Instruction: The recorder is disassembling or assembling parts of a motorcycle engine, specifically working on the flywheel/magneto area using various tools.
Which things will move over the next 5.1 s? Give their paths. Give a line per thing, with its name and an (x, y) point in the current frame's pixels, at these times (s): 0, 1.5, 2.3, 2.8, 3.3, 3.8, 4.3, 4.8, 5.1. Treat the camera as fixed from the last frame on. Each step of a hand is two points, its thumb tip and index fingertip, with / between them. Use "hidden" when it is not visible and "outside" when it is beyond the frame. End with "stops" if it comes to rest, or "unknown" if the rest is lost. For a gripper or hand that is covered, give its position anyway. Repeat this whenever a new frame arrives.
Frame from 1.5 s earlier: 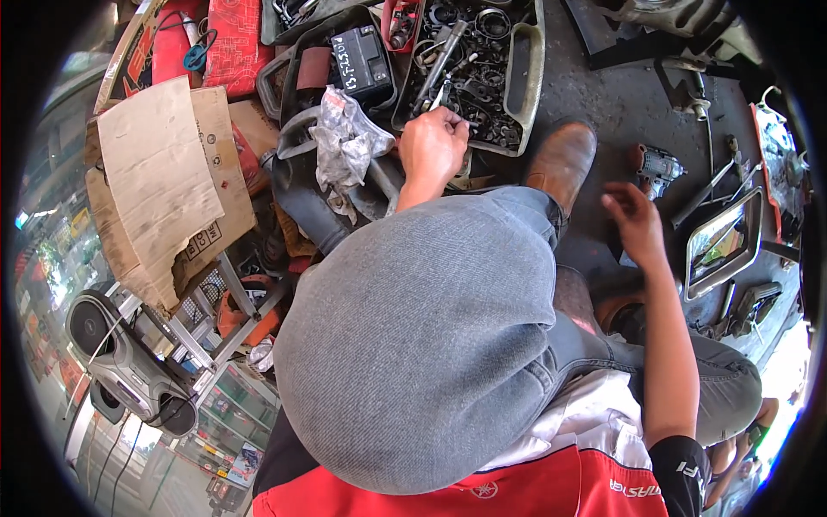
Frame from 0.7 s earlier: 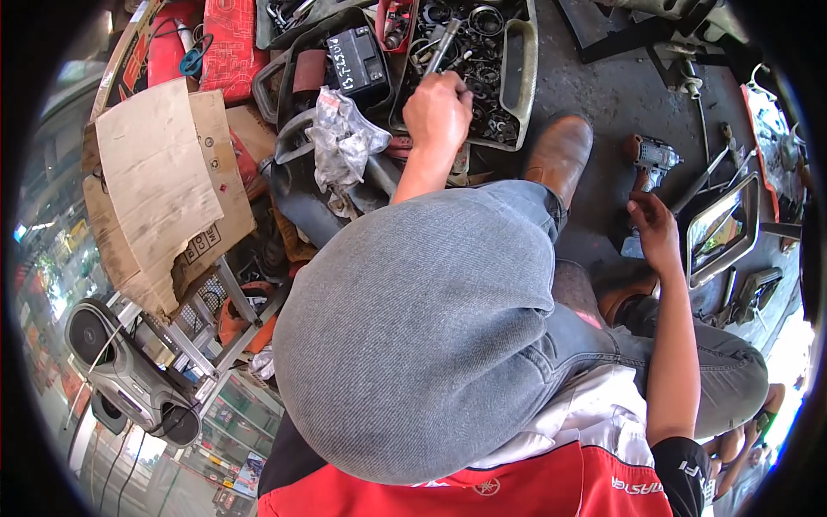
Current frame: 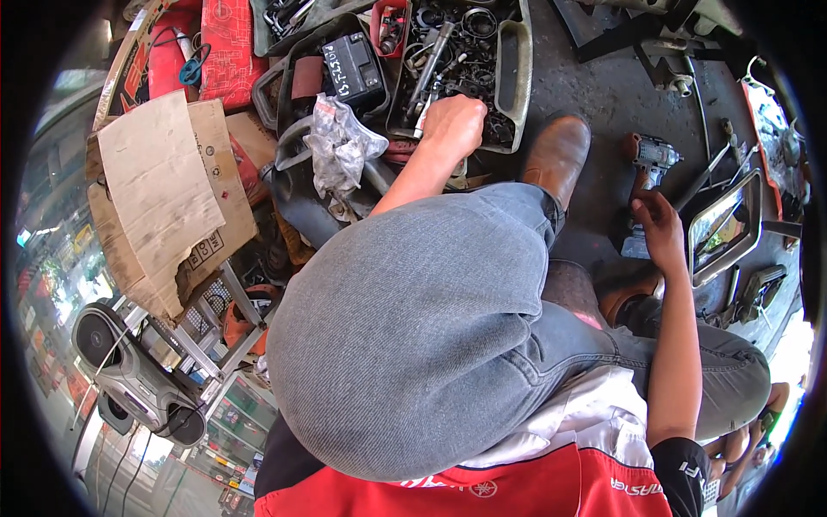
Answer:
L-shaped steel socket wrench: hidden (800, 208) (800, 208) (800, 208) (800, 208) (800, 208) (800, 208) (790, 206) (782, 218)
left hand: (473, 129)/(471, 125) (492, 122)/(486, 125) (721, 67)/(674, 2) unknown
right hand: (636, 202)/(638, 196) (525, 137)/(522, 122) unknown

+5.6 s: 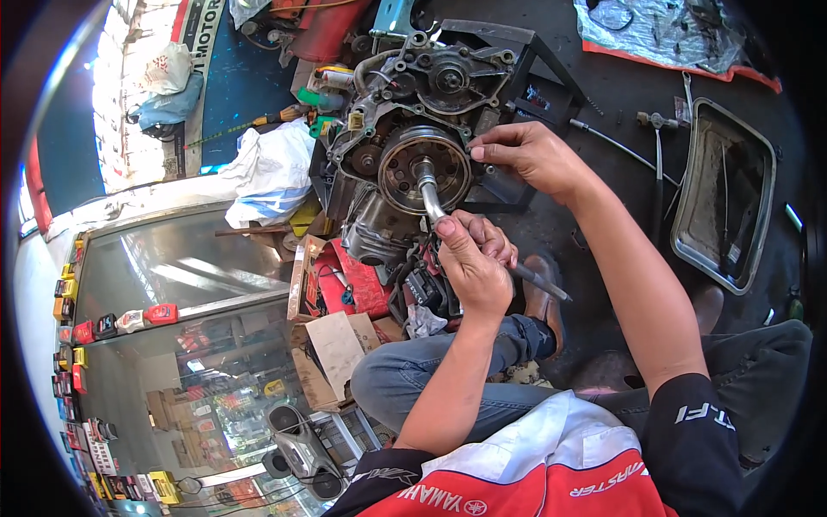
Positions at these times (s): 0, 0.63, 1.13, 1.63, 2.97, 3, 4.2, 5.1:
L-shaped steel socket wrench: (481, 248) (449, 265) (434, 266) (437, 262) (467, 258) (466, 258) (553, 188) (504, 107)
left hand: (432, 220)/(477, 239) (435, 221)/(455, 256) (437, 219)/(441, 260) (460, 228)/(451, 240) (454, 176)/(404, 119) (457, 177)/(406, 120) (468, 187)/(412, 126) (465, 185)/(412, 128)
right hand: (470, 154)/(470, 151) (470, 156)/(468, 154) (469, 154)/(467, 152) (460, 201)/(475, 218) (458, 185)/(451, 212) (458, 186)/(450, 214) (472, 218)/(504, 209) (465, 197)/(472, 178)

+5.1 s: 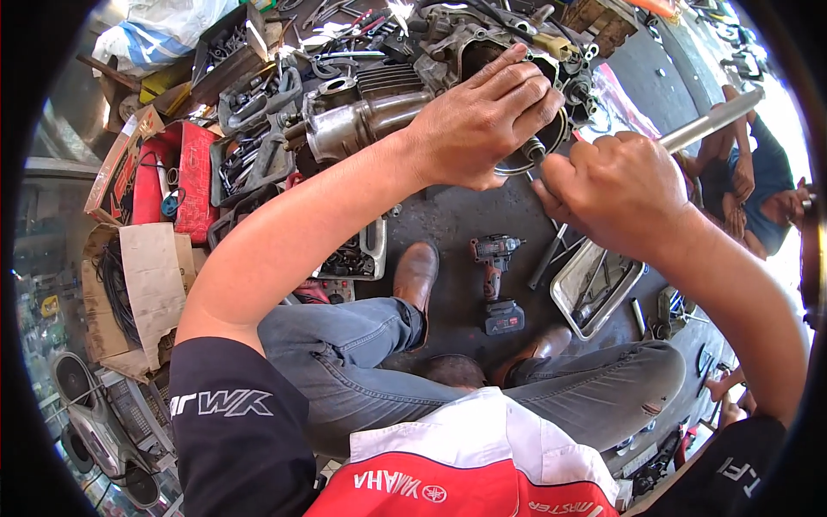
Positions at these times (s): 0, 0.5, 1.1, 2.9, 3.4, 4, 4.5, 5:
L-shaped steel socket wrench: (627, 162) (628, 143) (602, 153) hidden hidden (612, 202) (605, 170) (603, 163)
left hand: (502, 161)/(560, 98) (493, 167)/(550, 93) (487, 179)/(536, 92) (372, 128)/(344, 96) (380, 121)/(352, 90) (397, 110)/(347, 94) (393, 96)/(353, 55) (495, 151)/(529, 142)
right hand: (555, 185)/(589, 183) (547, 194)/(571, 177) (658, 136)/(689, 102) unknown

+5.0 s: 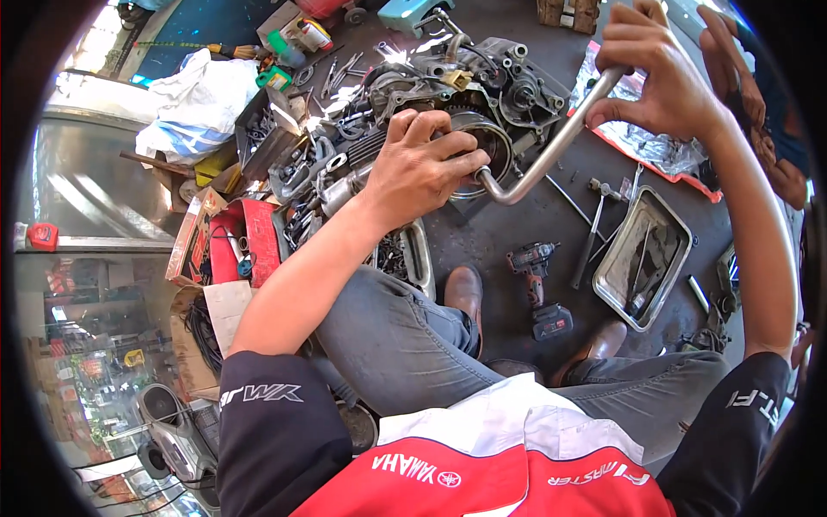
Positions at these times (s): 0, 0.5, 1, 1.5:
L-shaped steel socket wrench: (549, 155) (594, 200) (478, 342) (372, 313)
left hand: (464, 177)/(485, 161) (508, 223)/(526, 201) (488, 364)/(461, 333) (395, 330)/(365, 318)
right hand: (599, 124)/(624, 81) (653, 139)/(676, 86) (539, 192)/(534, 172) (520, 238)/(518, 237)

